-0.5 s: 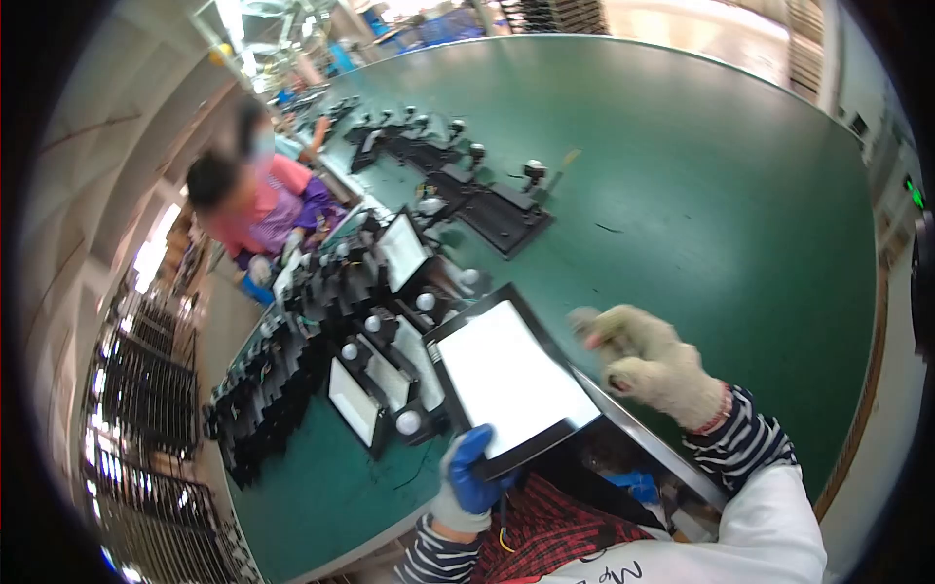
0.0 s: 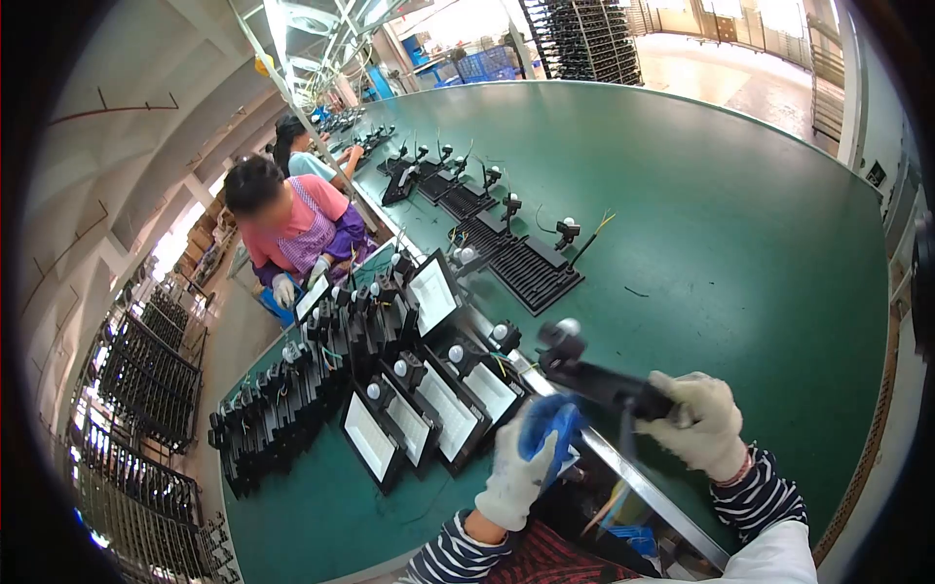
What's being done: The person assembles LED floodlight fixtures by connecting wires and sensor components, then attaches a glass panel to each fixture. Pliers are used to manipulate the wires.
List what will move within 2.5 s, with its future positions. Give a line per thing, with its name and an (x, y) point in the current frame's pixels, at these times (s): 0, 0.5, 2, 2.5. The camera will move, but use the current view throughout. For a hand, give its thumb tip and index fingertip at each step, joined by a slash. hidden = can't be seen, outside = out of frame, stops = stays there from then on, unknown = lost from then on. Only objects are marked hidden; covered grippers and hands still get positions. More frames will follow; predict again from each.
black LED floodlight with motion sensor and cable: (608, 390) (660, 389) (666, 375) (666, 378)
left hand: (565, 419)/(564, 392) (686, 314)/(677, 288) (714, 385)/(715, 342) (702, 407)/(714, 367)
right hand: (645, 432)/(656, 388) (696, 411)/(701, 402) (724, 346)/(723, 325) (740, 336)/(732, 351)

